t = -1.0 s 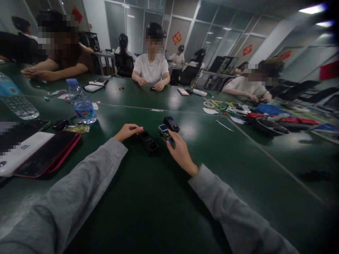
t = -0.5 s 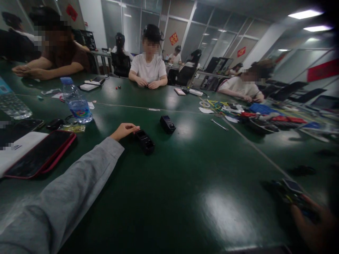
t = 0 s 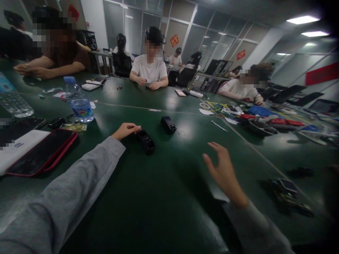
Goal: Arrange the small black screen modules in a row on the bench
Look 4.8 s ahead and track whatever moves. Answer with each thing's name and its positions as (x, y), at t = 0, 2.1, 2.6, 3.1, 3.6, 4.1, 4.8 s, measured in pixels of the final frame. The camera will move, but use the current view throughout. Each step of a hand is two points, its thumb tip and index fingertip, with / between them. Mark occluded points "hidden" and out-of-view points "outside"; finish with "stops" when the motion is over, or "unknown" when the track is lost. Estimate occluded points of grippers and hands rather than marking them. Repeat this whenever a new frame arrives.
black module casing: (146, 141) (260, 185) (149, 143) (143, 124) stops
black module casing: (168, 125) (168, 125) (168, 125) (168, 125) (164, 125) (159, 126) (172, 125)
left hand: (141, 128)/(140, 130) (141, 127)/(141, 131) (139, 124)/(140, 124) (142, 129)/(142, 121) (144, 133)/(143, 121) stops
right hand: (207, 158)/(211, 145) (255, 190)/(268, 175) (145, 155)/(150, 135) (147, 134)/(150, 122) (163, 131)/(166, 122) (156, 132)/(160, 123) (172, 126)/(175, 118)

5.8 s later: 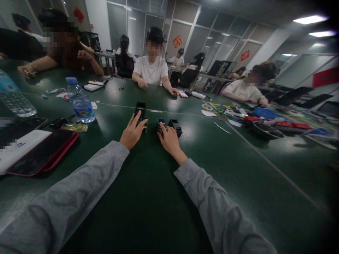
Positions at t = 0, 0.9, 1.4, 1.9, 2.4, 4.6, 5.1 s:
black module casing: (140, 114) (130, 120) (130, 120) (130, 120) (130, 123) stops
black module casing: (175, 128) (175, 128) (175, 128) (175, 128) (172, 128) hidden (292, 201)
left hand: (143, 129)/(147, 120) (143, 132)/(147, 128) (145, 132)/(148, 129) (145, 131)/(148, 127) (131, 124)/(134, 122) (129, 121)/(132, 120) (129, 121)/(132, 121)
right hand: (159, 133)/(161, 123) (159, 133)/(161, 126) (156, 133)/(161, 127) (159, 131)/(161, 124) (172, 132)/(175, 124) (246, 166)/(260, 149) (159, 131)/(161, 122)

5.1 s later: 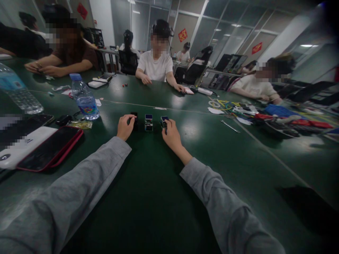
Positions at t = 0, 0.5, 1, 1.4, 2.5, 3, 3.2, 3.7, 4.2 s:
black module casing: (311, 206) (311, 206) (311, 206) (311, 206) (311, 206) (237, 178) (217, 170) (180, 156) (146, 164)
circuit board with small screen: (165, 123) (168, 125) (169, 126) (187, 145) hidden hidden hidden (182, 151) (146, 161)
right hand: (163, 129)/(165, 120) (168, 124)/(170, 122) (171, 122)/(172, 121) (189, 149)/(188, 138) unknown

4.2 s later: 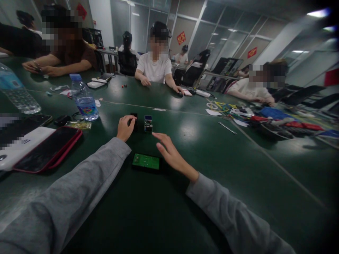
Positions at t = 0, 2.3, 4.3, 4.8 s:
black module casing: (133, 122) (147, 127) hidden hidden
left hand: (133, 119)/(136, 119) (141, 126)/(144, 124) (144, 132)/(145, 131) (144, 132)/(145, 131)

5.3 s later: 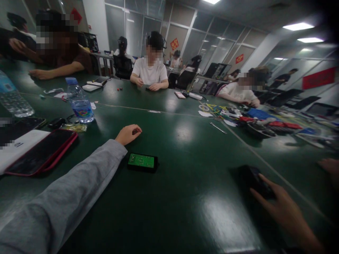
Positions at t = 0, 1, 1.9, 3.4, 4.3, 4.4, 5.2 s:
black module casing: hidden (146, 125) (145, 124) (145, 124) (145, 125) (145, 125) (127, 122)
black module casing: (142, 164) (142, 164) (164, 140) (161, 126) stops
circuit board with small screen: (141, 161) (141, 161) (165, 138) hidden hidden hidden hidden
left hand: (140, 133)/(141, 132) (145, 135)/(149, 128) (142, 134)/(148, 128) (142, 134)/(147, 128) (149, 135)/(149, 122) (150, 135)/(151, 122) (133, 128)/(133, 118)

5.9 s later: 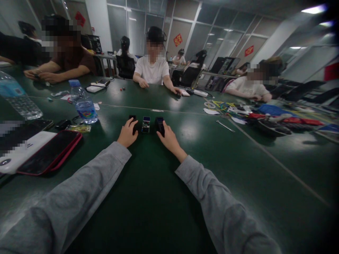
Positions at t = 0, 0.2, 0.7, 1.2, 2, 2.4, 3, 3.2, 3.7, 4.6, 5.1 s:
black module casing: (159, 126) (164, 121) (175, 127) (177, 126) (177, 126) (174, 126) (174, 126) (176, 125) stops
left hand: (137, 131)/(138, 121) (137, 131)/(138, 121) (137, 131)/(140, 122) (143, 133)/(147, 127) (141, 131)/(147, 126) (134, 125)/(136, 121) (137, 127)/(140, 122) (145, 135)/(151, 129) (144, 133)/(149, 127) (124, 126)/(126, 121) (125, 126)/(126, 121)
right hand: (158, 132)/(163, 121) (164, 128)/(169, 116) (174, 130)/(180, 122) (161, 133)/(160, 127) (163, 131)/(162, 124) (174, 129)/(174, 122) (173, 128)/(172, 122) (164, 132)/(162, 125) (170, 128)/(167, 122) (179, 126)/(180, 124) (181, 126)/(180, 125)

